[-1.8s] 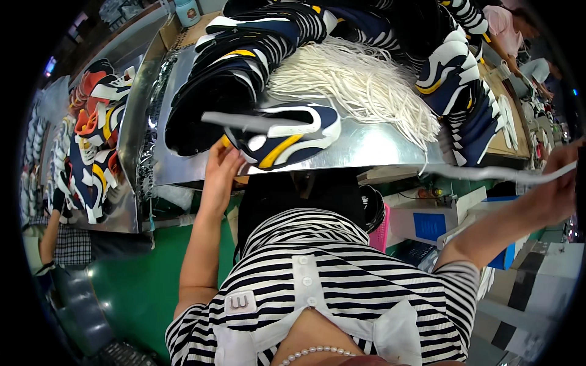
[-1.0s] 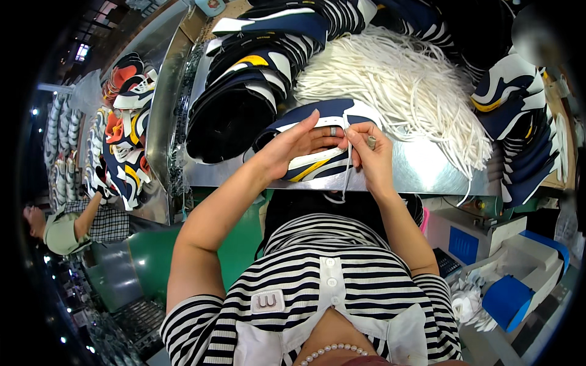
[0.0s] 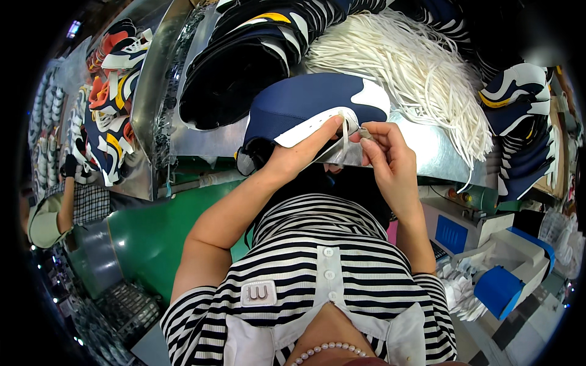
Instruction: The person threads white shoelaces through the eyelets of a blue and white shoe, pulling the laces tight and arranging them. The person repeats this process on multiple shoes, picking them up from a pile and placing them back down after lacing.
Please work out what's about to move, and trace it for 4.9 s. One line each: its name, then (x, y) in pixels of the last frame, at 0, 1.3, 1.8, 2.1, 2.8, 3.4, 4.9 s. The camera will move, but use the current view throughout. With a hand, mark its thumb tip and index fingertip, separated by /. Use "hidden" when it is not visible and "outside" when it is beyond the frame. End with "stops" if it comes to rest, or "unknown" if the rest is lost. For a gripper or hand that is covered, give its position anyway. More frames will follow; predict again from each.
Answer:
navy and white shoe upper: (313, 121) (321, 116) (328, 98) (346, 91) (349, 119) (352, 118) (357, 120)
white shoelace: (346, 139) (336, 151) (357, 137) (369, 127) (381, 155) (399, 128) (383, 122)
small gray lacing hook: (364, 134) hidden (412, 124) (380, 148) (413, 155) (420, 124) (383, 145)
left hand: (338, 122)/(341, 123) (315, 121)/(321, 119) (336, 131)/(338, 121) (353, 126)/(355, 114) (356, 137)/(356, 123) (366, 125)/(360, 120) (369, 136)/(367, 128)
right hand: (362, 139)/(362, 128) (363, 120)/(376, 104) (398, 115)/(402, 111) (365, 144)/(365, 141) (389, 153)/(391, 145) (401, 117)/(402, 112) (381, 148)/(386, 147)

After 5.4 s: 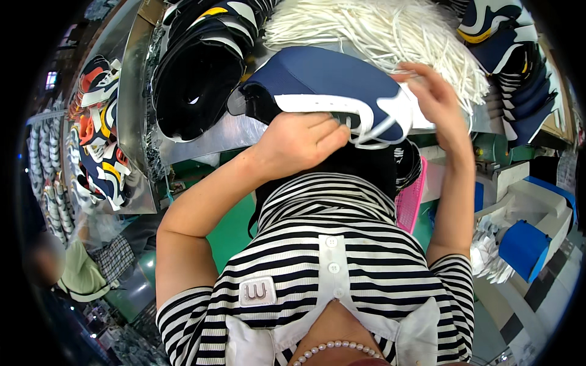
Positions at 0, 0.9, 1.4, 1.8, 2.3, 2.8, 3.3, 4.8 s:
navy and white shoe upper: (325, 99) (316, 86) (325, 77) (334, 91) (330, 85) (326, 89) (333, 90) (327, 92)
white shoelace: (371, 135) (338, 117) (313, 89) (316, 88) (365, 101) (358, 111) (360, 117) (353, 102)
small gray lacing hook: (377, 98) (402, 88) (416, 91) (413, 91) (385, 86) (367, 90) hidden hidden
left hand: (331, 138)/(338, 134) (322, 104)/(320, 100) (233, 63)/(229, 63) (248, 87)/(245, 88) (349, 89)/(349, 72) (350, 83)/(348, 89) (348, 92)/(345, 89) (334, 130)/(333, 121)
right hand: (406, 85)/(401, 73) (372, 89)/(383, 78) (390, 93)/(398, 81) (395, 91)/(399, 82) (362, 91)/(360, 80) (351, 93)/(362, 76) (370, 100)/(374, 98) (378, 66)/(378, 57)

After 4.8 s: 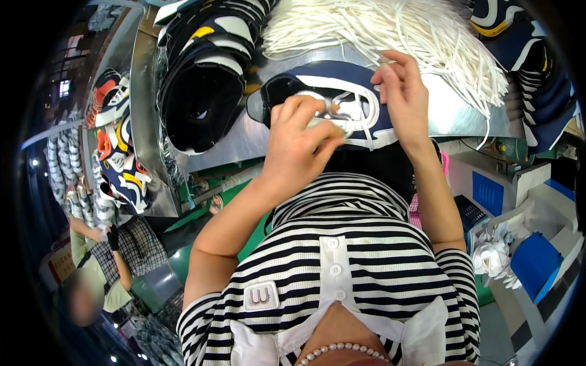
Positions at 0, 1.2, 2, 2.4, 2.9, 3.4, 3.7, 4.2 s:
navy and white shoe upper: (328, 105) (332, 109) (333, 115) (320, 117) (324, 118) (328, 106) (336, 105) (337, 106)
white shoelace: (355, 114) (355, 121) (353, 119) (350, 125) (351, 129) (358, 117) stops
small gray lacing hook: hidden (372, 146) (379, 86) (364, 95) (378, 123) (391, 107) (397, 91) (410, 107)
left hand: (337, 144)/(334, 136) (341, 140)/(334, 122) (343, 149)/(329, 114) (343, 112)/(319, 91) (341, 117)/(319, 96) (327, 108)/(312, 85) (328, 100)/(315, 76) (353, 121)/(340, 84)
right hand: (382, 70)/(383, 59) (362, 142)/(371, 130) (367, 85)/(361, 70) (345, 100)/(344, 92) (361, 121)/(367, 115) (381, 112)/(387, 101) (382, 89)/(389, 83) (390, 104)/(392, 98)

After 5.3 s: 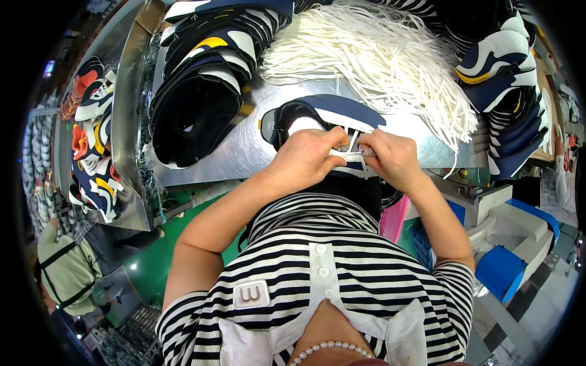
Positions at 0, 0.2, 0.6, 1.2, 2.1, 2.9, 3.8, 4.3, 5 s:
navy and white shoe upper: (331, 132) (330, 132) (335, 134) (343, 128) (356, 126) (322, 128) (322, 126) (324, 126) (326, 130)
white shoelace: (355, 146) (356, 147) (356, 142) (361, 152) (365, 139) (355, 128) (351, 125) (352, 126) (347, 139)
small gray lacing hook: (367, 152) (370, 144) (372, 165) hidden hidden (373, 137) (366, 141) (367, 159) hidden
left hand: (343, 161)/(340, 143) (342, 161)/(339, 142) (342, 156)/(338, 134) (347, 146)/(344, 132) (351, 165)/(353, 157) (337, 144)/(334, 133) (342, 149)/(332, 134) (344, 148)/(330, 133) (340, 157)/(333, 146)
right hand: (367, 153)/(367, 144) (366, 146)/(368, 133) (359, 163)/(370, 159) (337, 232)/(332, 224) (356, 157)/(356, 161) (357, 137)/(361, 126) (349, 138)/(354, 136) (364, 159)/(366, 157) (351, 156)/(357, 151)

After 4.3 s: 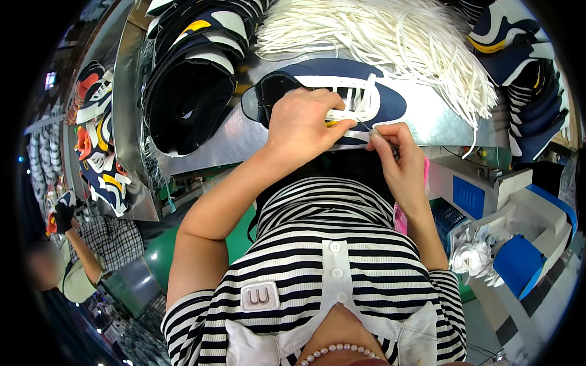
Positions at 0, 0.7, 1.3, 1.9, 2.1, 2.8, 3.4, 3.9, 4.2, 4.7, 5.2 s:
navy and white shoe upper: (328, 101) (329, 105) (320, 112) (324, 116) (314, 119) (315, 115) (311, 110) (316, 112) (316, 109) (326, 104) (324, 106)
white shoelace: (359, 100) (349, 112) (339, 130) (351, 121) (344, 125) (349, 126) (341, 117) (337, 124) (333, 116) (340, 110) (346, 104)
small gray lacing hook: (378, 136) hidden hidden (407, 87) (370, 100) (376, 123) (379, 111) (382, 102) (349, 115) (359, 156) (369, 126)
left hand: (351, 124)/(335, 109) (347, 134)/(339, 122) (330, 141)/(331, 137) (338, 147)/(335, 113) (335, 120)/(313, 86) (332, 118)/(313, 93) (317, 110)/(305, 86) (328, 120)/(318, 88) (330, 110)/(323, 82) (323, 109)/(309, 77) (323, 132)/(315, 113)
right hand: (374, 136)/(376, 134) (359, 132)/(367, 128) (353, 133)/(351, 121) (393, 75)/(389, 61) (350, 102)/(347, 99) (364, 123)/(366, 116) (367, 116)/(368, 104) (365, 103)/(367, 86) (347, 116)/(341, 108) (345, 151)/(341, 140) (342, 121)/(342, 124)

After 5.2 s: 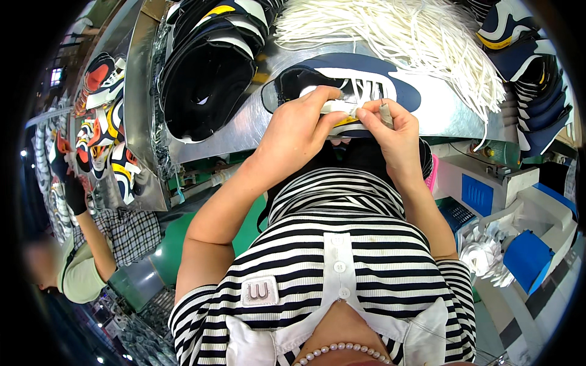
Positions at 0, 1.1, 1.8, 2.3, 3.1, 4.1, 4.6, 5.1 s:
navy and white shoe upper: (342, 93) (346, 94) (345, 105) (197, 96) (137, 76) stops
white shoelace: (361, 95) (365, 97) (368, 100) (258, 76) (136, 81) stops
navy and white shoe upper: (207, 93) (207, 93) (207, 93) (207, 93) (207, 93) (202, 82) (280, 103) (280, 104)
white shoelace: hidden hidden hidden hidden hidden (340, 12) outside (467, 275)
small gray lacing hook: (385, 113) (384, 126) hidden hidden hidden hidden hidden hidden
left hand: (341, 118)/(334, 100) (348, 121)/(350, 105) (300, 160)/(281, 139) (222, 138)/(217, 101) (165, 75)/(163, 72) (231, 47)/(214, 45) (209, 104)/(225, 87) (226, 125)/(213, 105)
right hand: (360, 108)/(359, 111) (379, 123)/(382, 120) (418, 89)/(414, 78) (366, 87)/(358, 80) (334, 8)/(335, 4) (316, 7)/(317, 5) outside unknown

